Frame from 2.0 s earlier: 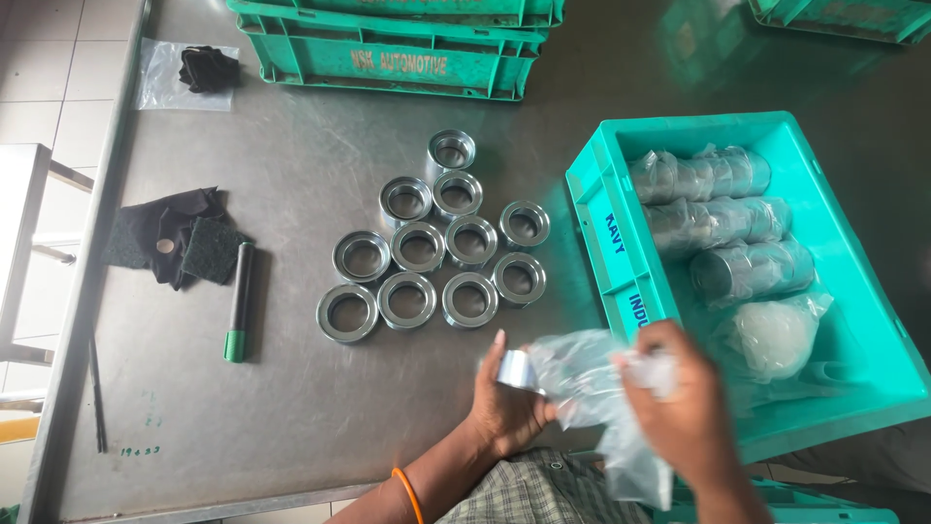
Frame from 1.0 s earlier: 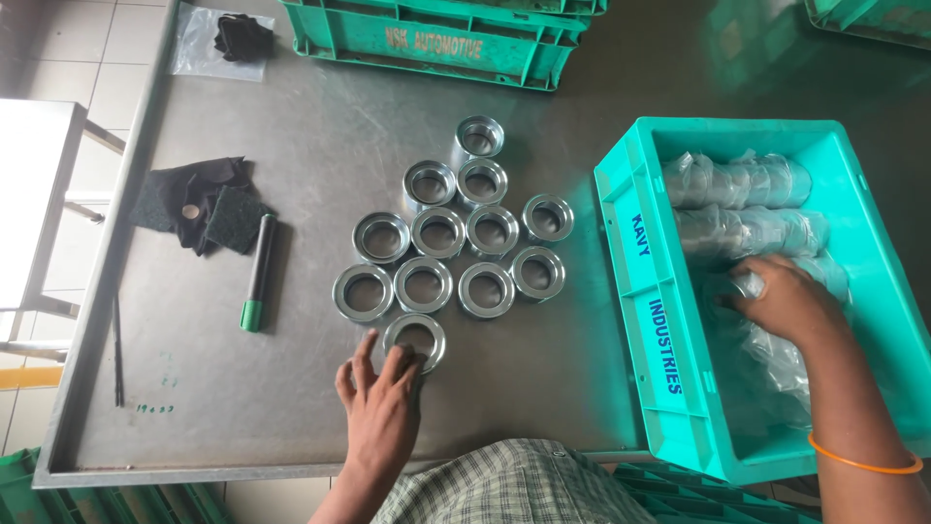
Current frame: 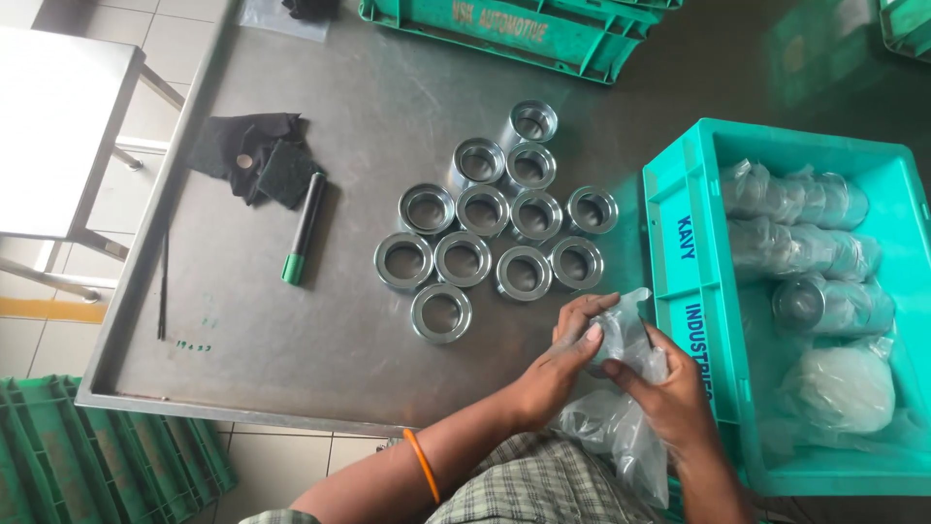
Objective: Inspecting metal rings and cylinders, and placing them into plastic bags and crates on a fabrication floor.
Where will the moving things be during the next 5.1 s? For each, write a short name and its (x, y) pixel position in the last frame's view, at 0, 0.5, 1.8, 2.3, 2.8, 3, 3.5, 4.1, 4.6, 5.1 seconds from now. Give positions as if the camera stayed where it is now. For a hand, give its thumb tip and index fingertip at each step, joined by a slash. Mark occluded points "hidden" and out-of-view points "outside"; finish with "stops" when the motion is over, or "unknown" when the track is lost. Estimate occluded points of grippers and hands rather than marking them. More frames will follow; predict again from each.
shiny metal ring: (620, 335) (596, 355) (508, 315) (519, 309) stops
shiny metal ring: (800, 306) (800, 306) (840, 298) (606, 340) (608, 364) (601, 354) (606, 348) (573, 304) (580, 288) (580, 288)
shiny metal ring: (841, 307) (841, 307) (841, 307) (841, 307) (841, 307) (841, 307) (841, 307) (842, 301) (837, 282) (601, 340)
bunch of clear plastic bags: (618, 429) (622, 450) (833, 381) (627, 436) (611, 446) (638, 454) (886, 370) (834, 365) (825, 372) (638, 435)
left hand: (592, 326)/(609, 295) (541, 304)/(593, 318) (546, 358)/(548, 330) (574, 317)/(599, 295) (575, 296)/(621, 317) (573, 311)/(610, 327) (618, 354)/(613, 333) (558, 343)/(575, 324) (603, 322)/(609, 312) (607, 308)/(626, 296)
right hand: (604, 369)/(620, 321) (577, 402)/(601, 346) (858, 315)/(859, 286) (603, 379)/(636, 323) (609, 403)/(624, 369) (599, 393)/(630, 377) outside (820, 309)/(834, 286) (857, 304)/(871, 266) (635, 361)/(627, 345)

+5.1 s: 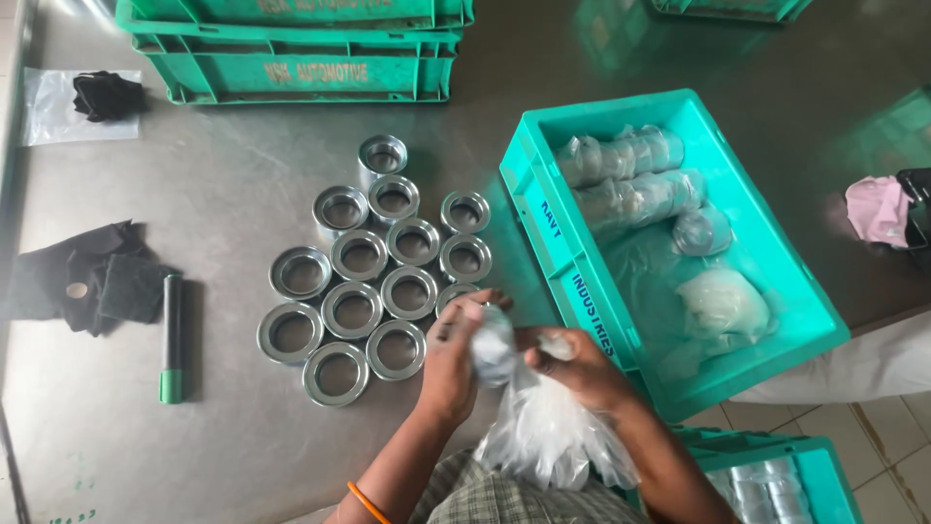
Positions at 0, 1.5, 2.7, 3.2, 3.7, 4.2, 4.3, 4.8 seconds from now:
shiny metal ring: (492, 346) (465, 390) (448, 362) stops
shiny metal ring: (301, 274) (301, 274) (286, 233) (289, 256) (297, 262) stops
shiny metal ring: (340, 208) (340, 208) (340, 208) (340, 208) (330, 181) (317, 194) (324, 195) (332, 201)
shiny metal ring: (383, 156) (383, 156) (383, 156) (383, 156) (383, 156) (383, 156) (383, 156) (371, 129)
bunch of clear plastic bags: (550, 425) (756, 324) (685, 293) (674, 293) (672, 297) (671, 303) (674, 302) (664, 304)
left hand: (479, 318)/(495, 299) (460, 390)/(455, 354) (295, 249)/(295, 243) (289, 225)/(265, 231) (326, 206)/(329, 191) (317, 191)/(290, 172) (323, 196)/(309, 169) (364, 162)/(376, 138)
right hand: (525, 356)/(517, 342) (791, 302)/(818, 266) (661, 249)/(661, 227) (654, 253)/(654, 231) (651, 256)/(647, 233) (648, 257)/(643, 233) stops

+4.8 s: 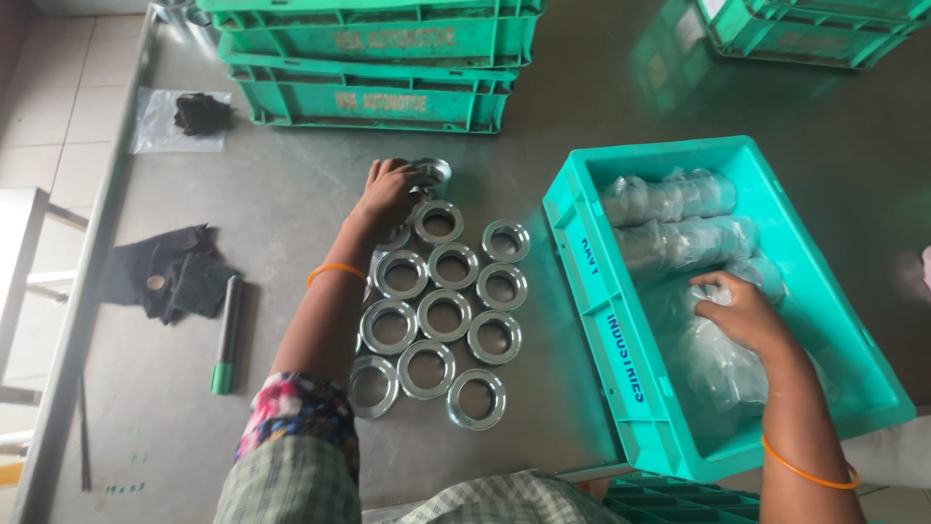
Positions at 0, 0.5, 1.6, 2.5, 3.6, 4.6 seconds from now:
shiny metal ring: (759, 279) (768, 274) (696, 270) (537, 389) (495, 167) (449, 193)
shiny metal ring: (429, 175) (404, 189) (403, 202) stops
bunch of clear plastic bags: (720, 357) (747, 335) (736, 371) (577, 473) (770, 393) (616, 408)
small clear plastic bag: hidden hidden (692, 263) (544, 380) hidden (501, 314)
left hand: (423, 201)/(435, 179) (400, 164)/(383, 167) (531, 236)/(565, 241) (514, 368)/(533, 316) (501, 189)/(498, 169) (498, 326)/(486, 322)
right hand: (699, 308)/(696, 284) (736, 281)/(777, 260) (729, 301)/(722, 256) (570, 414)/(556, 390) (770, 392)/(812, 381) (663, 370)/(671, 346)

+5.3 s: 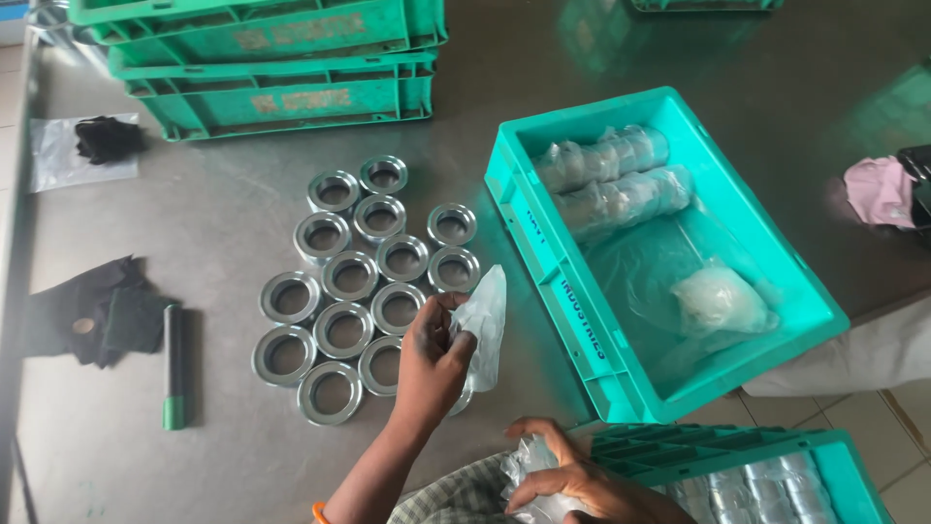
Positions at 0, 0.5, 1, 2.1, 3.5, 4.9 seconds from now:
bunch of clear plastic bags: (538, 480) outside (666, 360) (745, 311) (738, 343) (710, 324)
small clear plastic bag: (482, 323) (517, 322) (716, 272) (714, 293) hidden hidden
left hand: (465, 337)/(465, 307) (498, 338)/(499, 300) (667, 298)/(677, 266) (736, 367)/(713, 366) (695, 381)/(675, 366) (683, 344)/(687, 327)
right hand: (565, 517)/(522, 512) outside (655, 384)/(692, 352) (748, 329)/(800, 328) (753, 397)/(765, 334) (724, 369)/(741, 360)

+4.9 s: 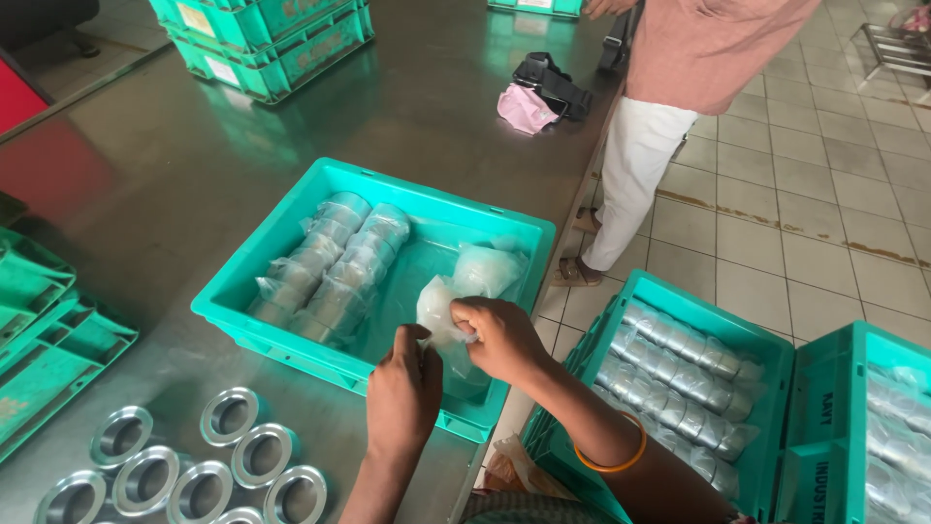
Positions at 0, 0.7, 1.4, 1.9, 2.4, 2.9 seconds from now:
bunch of clear plastic bags: (444, 313) (438, 322) (455, 292) (464, 275) stops
left hand: (429, 351)/(422, 336) (428, 338)/(421, 322) (443, 354)/(434, 335) (343, 477)/(308, 435) (282, 512)/(251, 465) (253, 456)/(205, 427)
right hand: (474, 339)/(473, 326) (446, 340)/(442, 313) (466, 294)/(452, 285) (349, 305)/(341, 291) (343, 336)/(341, 313) (373, 318)/(334, 307)

